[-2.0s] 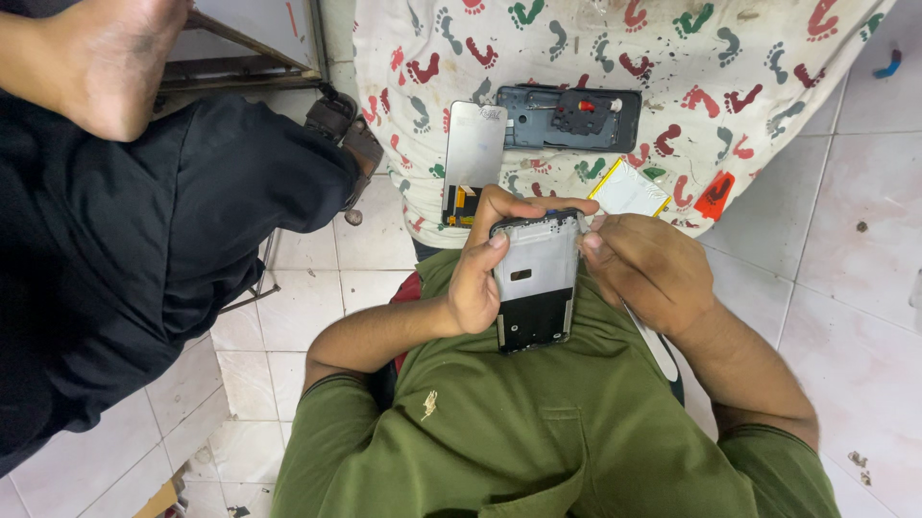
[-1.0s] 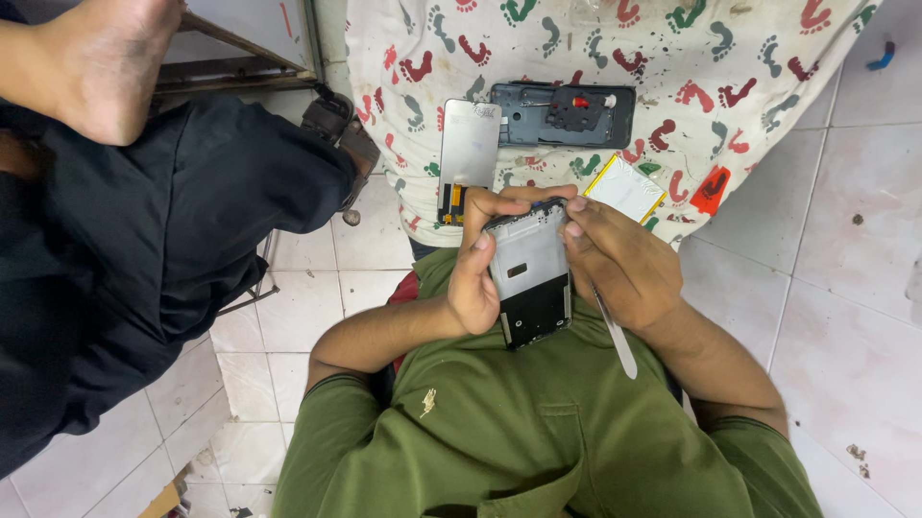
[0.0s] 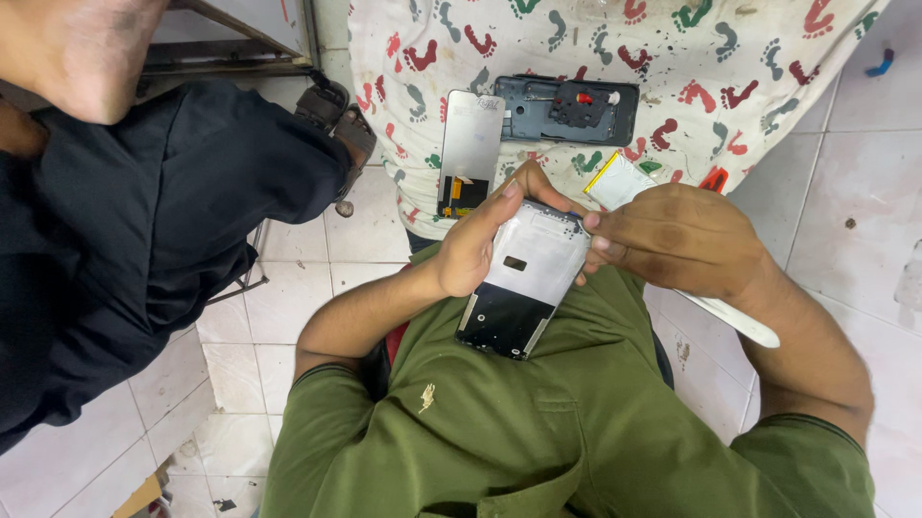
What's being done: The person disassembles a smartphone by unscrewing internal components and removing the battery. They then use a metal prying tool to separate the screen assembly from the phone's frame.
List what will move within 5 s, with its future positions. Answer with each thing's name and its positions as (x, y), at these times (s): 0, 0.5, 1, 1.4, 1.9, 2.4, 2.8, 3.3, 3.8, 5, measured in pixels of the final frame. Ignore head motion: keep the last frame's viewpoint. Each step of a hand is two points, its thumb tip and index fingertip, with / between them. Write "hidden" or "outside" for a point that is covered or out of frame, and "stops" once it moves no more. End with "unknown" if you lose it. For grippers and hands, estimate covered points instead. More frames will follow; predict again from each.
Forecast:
silver and black phone frame: (523, 281) (528, 279) (538, 281) (543, 281) (539, 282) (544, 282) (512, 288) (509, 313) (513, 309) (531, 298)
flat metal prying tool: (691, 294) (676, 301) (671, 291) (676, 277) (663, 293) (673, 280) (699, 272) (661, 292) (645, 295) (582, 264)
left hand: (510, 183)/(558, 211) (511, 183)/(563, 206) (534, 181)/(587, 211) (520, 174)/(582, 216) (511, 174)/(587, 214) (525, 175)/(586, 214) (538, 161)/(621, 223) (569, 198)/(603, 307) (561, 191)/(621, 275) (594, 186)/(631, 261)
right hand: (601, 249)/(599, 240) (593, 247)/(599, 234) (585, 259)/(587, 230) (577, 233)/(582, 225) (582, 260)/(584, 229) (591, 244)/(585, 219) (604, 251)/(592, 234) (595, 298)/(566, 286) (591, 296)/(554, 285) (530, 282)/(510, 274)

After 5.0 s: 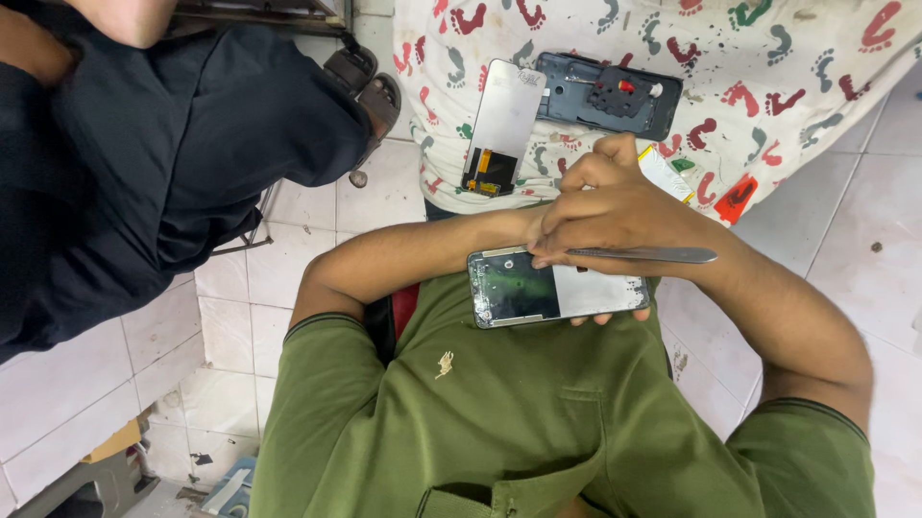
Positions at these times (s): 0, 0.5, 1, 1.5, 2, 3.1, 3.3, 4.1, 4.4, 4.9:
silver and black phone frame: (558, 285) (552, 272) (557, 275) (589, 193) (604, 157) (595, 187) (594, 187) (617, 76) stops
flat metal prying tool: (622, 253) (611, 225) (625, 248) (715, 274) (769, 235) (800, 211) (841, 199) (644, 209) (633, 197) (648, 169)
left hand: (643, 174)/(664, 258) (601, 160)/(629, 241) (601, 128)/(644, 190) (563, 124)/(639, 138) (536, 115)/(622, 120) (548, 169)/(628, 90) (559, 164)/(646, 100) (513, 5)/outside outside/(658, 12) (582, 5)/(664, 36)
right hand: (564, 267)/(546, 256) (553, 254)/(531, 239) (559, 262)/(541, 240) (656, 223)/(657, 194) (677, 169)/(680, 132) (666, 152)/(667, 122) (678, 145)/(677, 109) (553, 193)/(539, 176) (548, 192)/(536, 173) (550, 187)/(543, 182)

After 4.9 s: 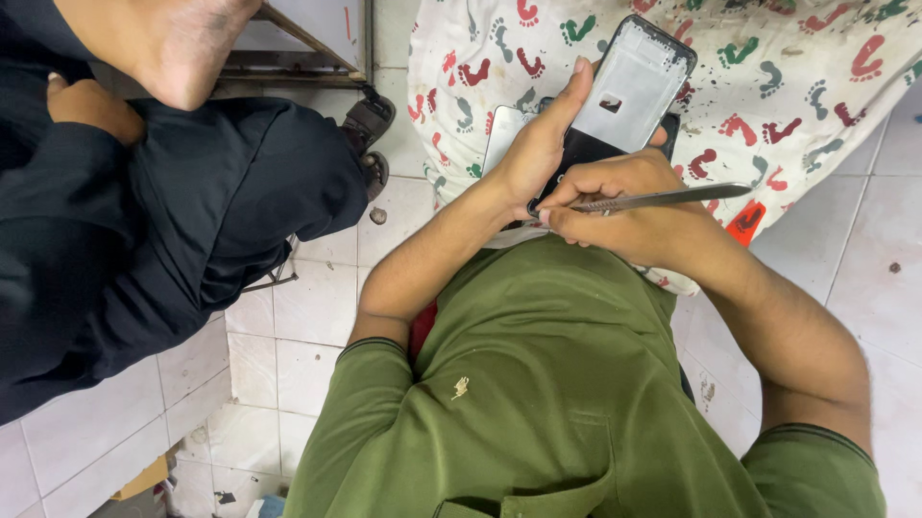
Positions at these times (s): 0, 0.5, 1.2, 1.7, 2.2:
silver and black phone frame: (614, 122) (611, 148) (626, 153) (622, 158) (617, 159)
flat metal prying tool: (643, 200) (628, 201) (645, 232) (639, 226) (641, 219)
left hand: (574, 64)/(650, 85) (583, 93)/(616, 108) (603, 94)/(646, 131) (608, 102)/(652, 130) (601, 102)/(646, 129)
right hand: (554, 218)/(548, 213) (564, 232)/(556, 225) stops

